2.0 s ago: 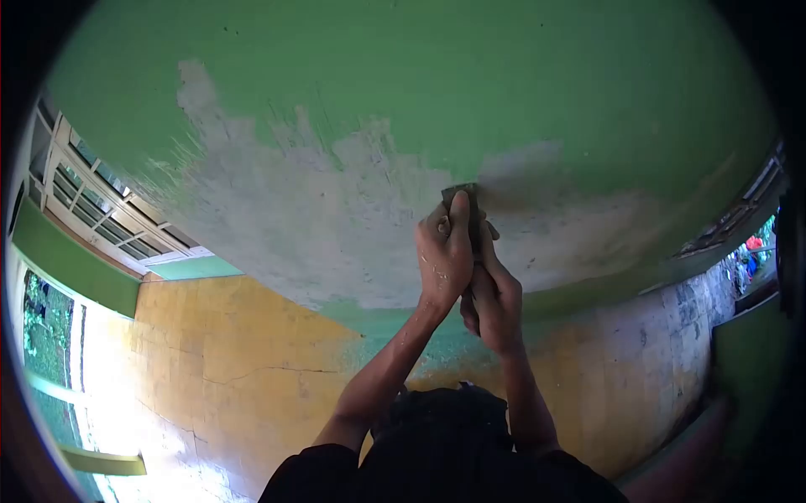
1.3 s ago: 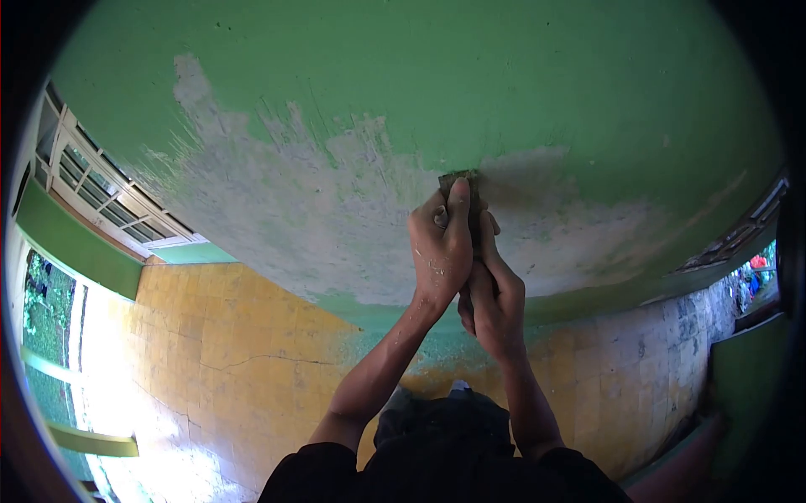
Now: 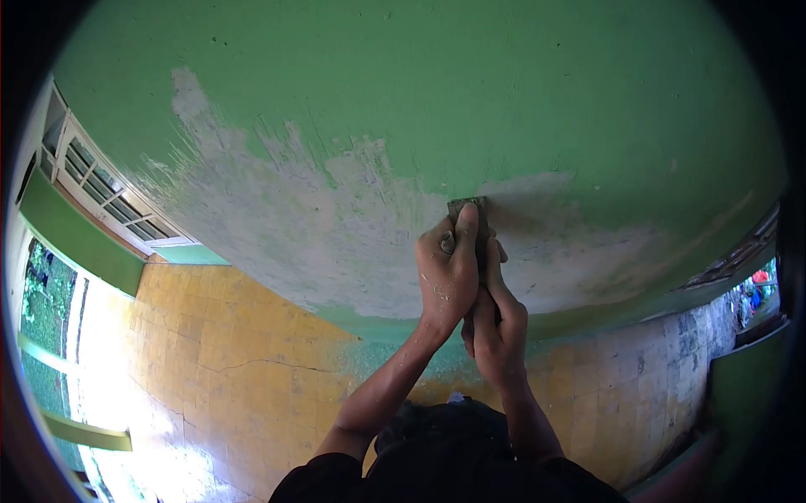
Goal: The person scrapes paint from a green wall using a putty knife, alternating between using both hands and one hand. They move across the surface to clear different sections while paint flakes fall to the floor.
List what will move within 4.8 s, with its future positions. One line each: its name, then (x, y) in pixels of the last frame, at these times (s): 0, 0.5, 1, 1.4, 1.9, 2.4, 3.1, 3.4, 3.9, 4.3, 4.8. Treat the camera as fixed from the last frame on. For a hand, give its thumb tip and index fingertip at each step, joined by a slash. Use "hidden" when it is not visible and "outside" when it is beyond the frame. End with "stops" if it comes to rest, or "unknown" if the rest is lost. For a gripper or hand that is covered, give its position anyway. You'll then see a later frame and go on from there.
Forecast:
metal putty knife with dark handle: (479, 262) (476, 252) (473, 268) (475, 266) (485, 268) (494, 265) (496, 254) (496, 260) (493, 254) (489, 269) (488, 268)
left hand: (469, 199)/(484, 231) (464, 201)/(482, 230) (461, 224)/(479, 251) (467, 219)/(483, 247) (478, 218)/(496, 249) (487, 213)/(500, 243) (489, 206)/(503, 240) (490, 206)/(504, 237) (488, 204)/(502, 238) (484, 214)/(496, 246) (484, 217)/(496, 248)
right hand: (482, 288)/(489, 239) (482, 287)/(490, 235) (479, 298)/(481, 250) (479, 295)/(487, 247) (491, 302)/(497, 253) (497, 300)/(506, 249) (497, 297)/(506, 244) (500, 290)/(509, 239) (493, 293)/(503, 242) (491, 298)/(502, 251) (490, 296)/(500, 252)

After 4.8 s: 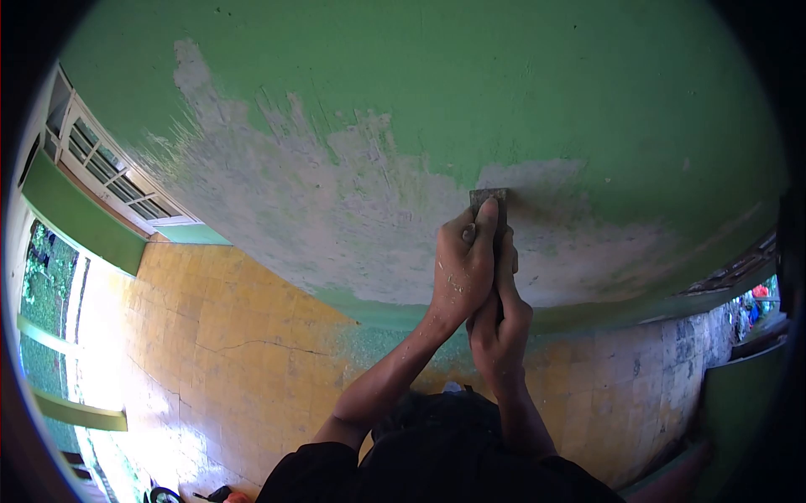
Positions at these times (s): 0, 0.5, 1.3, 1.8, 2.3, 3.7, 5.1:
metal putty knife with dark handle: (492, 255) (490, 251) (488, 246) (484, 246) (477, 256) (471, 245) (459, 248)
left hand: (490, 201)/(501, 235) (488, 196)/(499, 231) (488, 188)/(499, 228) (482, 184)/(495, 220) (477, 196)/(488, 236) (467, 189)/(481, 231) (449, 188)/(472, 222)
right hand: (492, 285)/(505, 240) (488, 288)/(503, 239) (485, 288)/(501, 235) (486, 279)/(501, 229) (473, 284)/(493, 237) (467, 278)/(482, 231) (448, 293)/(470, 234)

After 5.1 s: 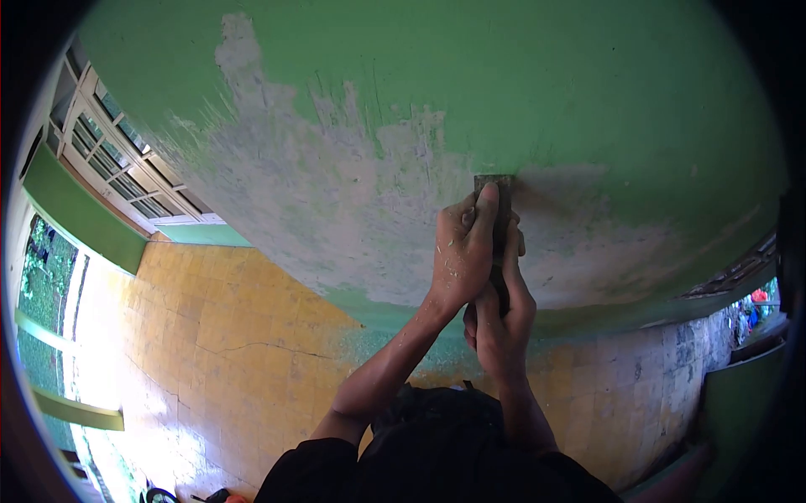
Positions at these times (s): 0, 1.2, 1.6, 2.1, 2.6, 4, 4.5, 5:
metal putty knife with dark handle: (496, 244) (496, 244) (496, 247) (499, 240) (508, 245) (528, 243) stops
left hand: (490, 187)/(507, 220) (492, 181)/(507, 219) (490, 182)/(505, 220) (495, 178)/(510, 214) (500, 182)/(515, 217) (528, 188)/(537, 223) stops
right hand: (485, 287)/(503, 231) (489, 276)/(503, 221) (483, 278)/(503, 226) (493, 281)/(507, 223) (500, 280)/(515, 221) (520, 282)/(533, 231) (522, 279)/(536, 228) (523, 277)/(541, 226)

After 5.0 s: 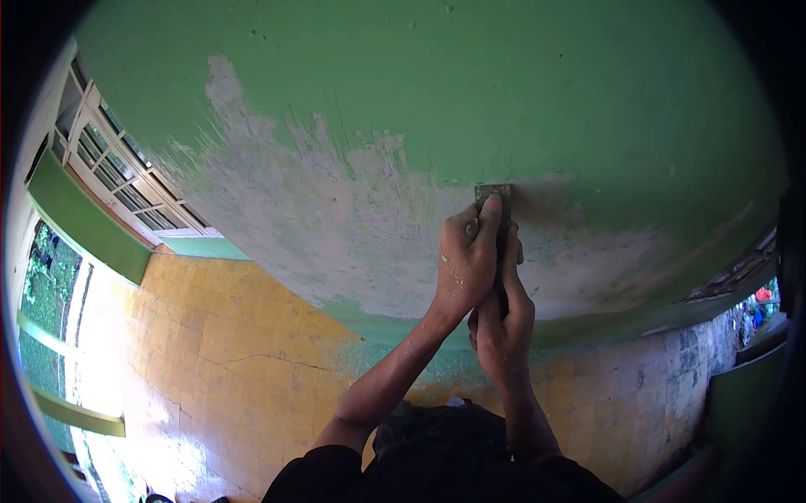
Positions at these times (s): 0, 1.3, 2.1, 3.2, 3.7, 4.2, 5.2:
metal putty knife with dark handle: (496, 251) (501, 253) (465, 273) (443, 243) (449, 264) (458, 255) (456, 247)
left hand: (494, 197)/(505, 230) (499, 194)/(510, 226) (453, 220)/(474, 243) (427, 192)/(451, 224) (442, 214)/(463, 241) (451, 200)/(476, 231) (447, 196)/(474, 229)
right hand: (492, 287)/(510, 237) (498, 283)/(512, 232) (460, 319)/(477, 260) (437, 281)/(453, 229) (443, 299)/(461, 254) (450, 293)/(473, 243) (447, 288)/(472, 238)

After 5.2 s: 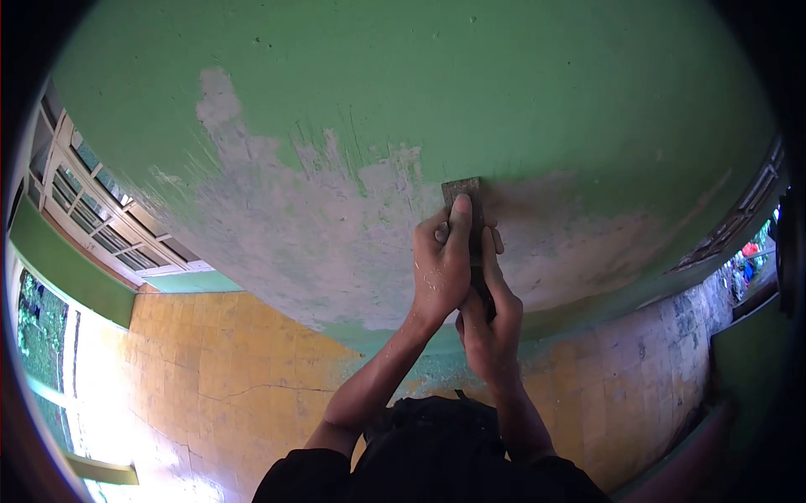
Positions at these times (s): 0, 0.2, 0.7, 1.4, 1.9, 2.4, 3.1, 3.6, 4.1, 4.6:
metal putty knife with dark handle: (474, 253) (474, 258) (467, 261) (486, 271) (498, 260) (500, 260) (485, 264) (479, 266) (476, 267) (471, 270)
left hand: (462, 204)/(488, 232) (460, 207)/(487, 237) (455, 201)/(482, 231) (476, 213)/(501, 245) (482, 195)/(505, 229) (486, 192)/(507, 228) (469, 205)/(495, 232) (466, 200)/(486, 228) (462, 203)/(481, 233) (456, 209)/(475, 237)
right hand: (469, 294)/(485, 242) (470, 290)/(485, 237) (465, 288)/(480, 239) (481, 321)/(501, 270) (491, 306)/(504, 262) (493, 309)/(508, 261) (485, 304)/(499, 255) (477, 301)/(494, 251) (470, 306)/(488, 254) (469, 305)/(481, 254)

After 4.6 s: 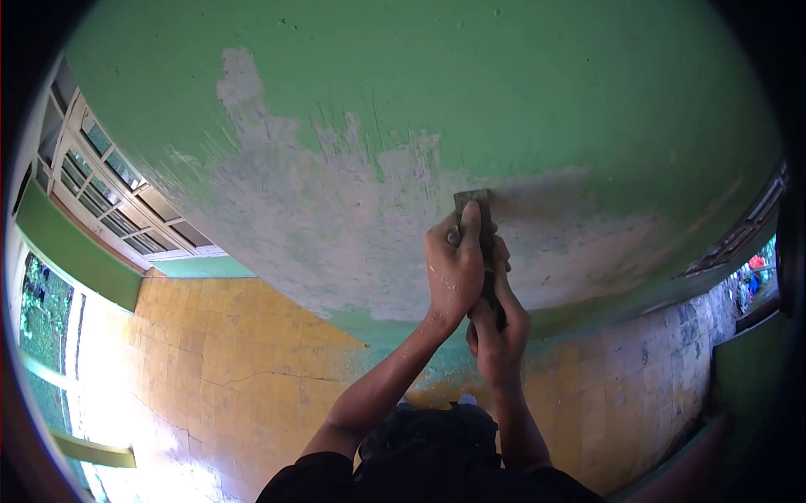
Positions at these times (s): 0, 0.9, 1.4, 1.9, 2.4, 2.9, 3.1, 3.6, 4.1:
metal putty knife with dark handle: (485, 260) (454, 298) (538, 276) (545, 247) (545, 246) (544, 244) (541, 249) (531, 254) (520, 253)
left hand: (473, 198)/(490, 228) (439, 271)/(437, 291) (488, 268)/(499, 252) (529, 181)/(545, 213) (531, 179)/(545, 214) (529, 177)/(542, 212) (527, 183)/(539, 218) (515, 185)/(532, 218) (507, 192)/(522, 227)
right hand: (481, 296)/(495, 245) (459, 327)/(466, 290) (534, 315)/(550, 266) (539, 293)/(546, 242) (542, 287)/(548, 235) (540, 286)/(547, 230) (538, 287)/(545, 234) (530, 290)/(539, 236) (514, 303)/(527, 250)

